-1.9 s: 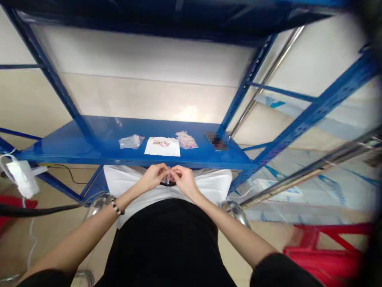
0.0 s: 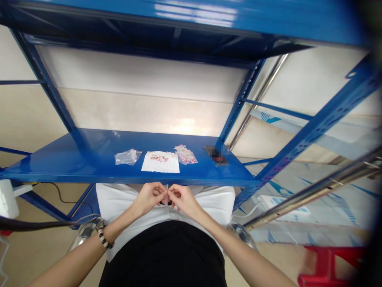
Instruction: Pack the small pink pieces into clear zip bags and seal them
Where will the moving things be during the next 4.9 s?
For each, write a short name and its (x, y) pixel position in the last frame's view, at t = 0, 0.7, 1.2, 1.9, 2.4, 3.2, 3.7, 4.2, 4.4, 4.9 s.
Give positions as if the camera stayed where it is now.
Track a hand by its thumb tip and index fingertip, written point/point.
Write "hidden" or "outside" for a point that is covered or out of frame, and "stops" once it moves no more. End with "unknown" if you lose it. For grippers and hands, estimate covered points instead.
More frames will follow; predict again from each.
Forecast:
small clear zip bag: (167, 197) (168, 195) (173, 188) (151, 148) (155, 140) (158, 147) (162, 147) stops
left hand: (169, 192)/(166, 195) (164, 195)/(162, 197) (167, 191)/(163, 193) (149, 150)/(148, 151) (153, 137)/(154, 134) (158, 144)/(158, 147) (162, 145)/(161, 148) (164, 146)/(167, 146) (164, 145)/(166, 146) (164, 142)/(165, 144)
right hand: (168, 193)/(168, 196) (174, 196)/(174, 199) (179, 190)/(180, 187) (170, 149)/(171, 140) (173, 154)/(170, 145) (177, 152)/(175, 145) stops

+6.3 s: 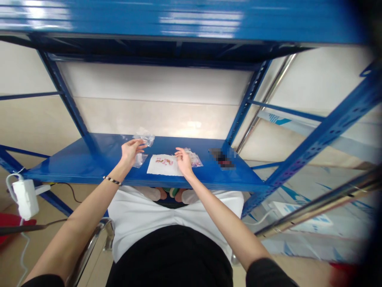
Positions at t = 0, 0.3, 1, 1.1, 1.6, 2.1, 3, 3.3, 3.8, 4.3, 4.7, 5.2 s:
small clear zip bag: (144, 139) (135, 151) stops
small clear zip bag: hidden hidden hidden hidden hidden (188, 158) (171, 186) (171, 191) (168, 194) (177, 189) (180, 186) (175, 196)
left hand: (143, 141)/(143, 142) (132, 158)/(130, 156) (159, 187)/(169, 172) (159, 187)/(169, 173) (158, 189)/(169, 173) (157, 189)/(168, 172) (172, 186)/(177, 184) (173, 191)/(176, 191) (175, 195)/(176, 195) (175, 196)/(176, 190) (176, 191)/(177, 191) (174, 191)/(173, 196)
right hand: (179, 156)/(175, 149) (180, 159)/(176, 150) (185, 167)/(184, 169) (184, 167)/(184, 169) (176, 158)/(172, 158) (191, 155)/(190, 156) (178, 182)/(176, 179) (176, 186)/(175, 189) (174, 189)/(173, 192) (180, 180)/(179, 183) (183, 178)/(181, 177) (177, 183)/(176, 187)

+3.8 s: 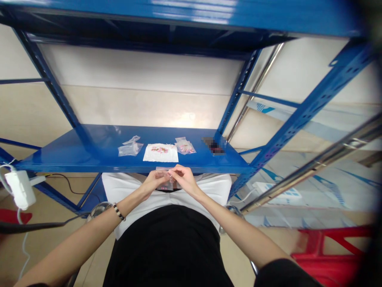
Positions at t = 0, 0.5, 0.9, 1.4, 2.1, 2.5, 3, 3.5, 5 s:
small clear zip bag: (165, 177) (173, 173) (176, 170) (171, 178) (171, 176) (169, 178) (168, 179) (167, 181) (163, 152)
left hand: (171, 177)/(172, 178) (171, 178)/(172, 174) (172, 174)/(173, 175) (171, 174)/(170, 179) (173, 178)/(169, 182) (172, 176)/(173, 182) (173, 180)/(170, 186) (168, 180)/(167, 186) (157, 153)/(158, 153)
right hand: (170, 172)/(169, 176) (176, 164)/(175, 167) (178, 162)/(177, 162) (173, 167)/(172, 171) (171, 172)/(171, 175) (170, 172)/(170, 175) (169, 174)/(168, 177) (170, 176)/(170, 179) (168, 153)/(165, 141)

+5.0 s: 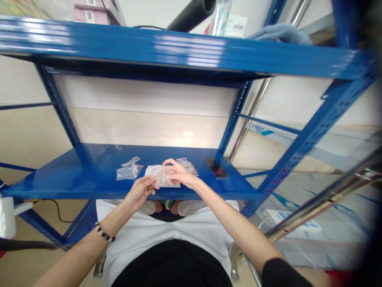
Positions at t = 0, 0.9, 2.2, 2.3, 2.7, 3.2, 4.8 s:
small clear zip bag: (162, 176) (158, 160) (159, 159) (159, 159) (159, 157) (147, 153) (127, 167)
left hand: (157, 177)/(158, 177) (159, 156)/(160, 159) (158, 156)/(164, 154) (158, 156)/(164, 154) (157, 152)/(163, 150) (141, 153)/(138, 146) (141, 175)/(144, 167)
right hand: (168, 178)/(165, 165) (171, 167)/(169, 159) (171, 167)/(170, 160) (171, 167)/(170, 160) (173, 167)/(172, 160) (174, 168)/(172, 160) (181, 163)/(184, 166)

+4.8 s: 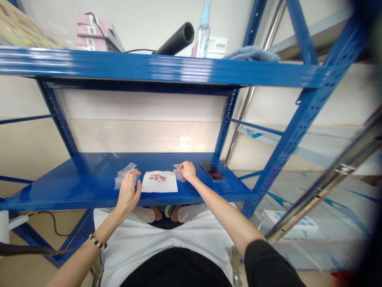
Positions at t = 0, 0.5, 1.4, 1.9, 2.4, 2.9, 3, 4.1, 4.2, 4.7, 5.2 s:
small clear zip bag: (179, 171) (169, 180) (164, 208) (164, 214) (166, 212) (165, 211) (166, 211) (170, 209) (169, 209) (166, 204) (142, 167)
left hand: (139, 180)/(142, 172) (158, 189)/(159, 180) (166, 205)/(163, 210) (167, 207)/(166, 213) (167, 207)/(168, 211) (162, 210)/(162, 213) (160, 212)/(161, 214) (162, 207)/(164, 210) (162, 206)/(163, 209) (158, 202)/(159, 204) (137, 168)/(138, 170)
right hand: (178, 167)/(181, 170) (175, 178)/(173, 180) (174, 198)/(171, 200) (163, 208)/(166, 214) (166, 207)/(168, 211) (171, 210)/(173, 211) (171, 211)/(174, 212) (172, 212)/(171, 198) (173, 214)/(172, 197) (177, 210)/(173, 194) (172, 178)/(170, 168)

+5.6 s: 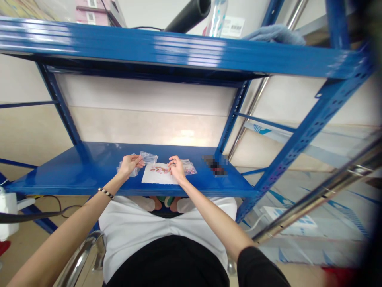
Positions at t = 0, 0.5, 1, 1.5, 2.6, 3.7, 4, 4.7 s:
small clear zip bag: (148, 159) (153, 158) (158, 158) (160, 159) (159, 158) (160, 159) (160, 159) (130, 168)
left hand: (145, 157)/(143, 159) (150, 155)/(150, 157) (159, 156)/(159, 158) (160, 156)/(162, 155) (158, 152)/(159, 155) (155, 159)/(156, 161) (155, 158)/(156, 160) (124, 162)/(124, 163)
right hand: (172, 168)/(170, 160) (171, 169)/(168, 162) (171, 169)/(168, 162) (171, 169)/(168, 163) (170, 165)/(167, 159) (166, 162)/(163, 164) (167, 161)/(163, 162) (170, 164)/(167, 160)

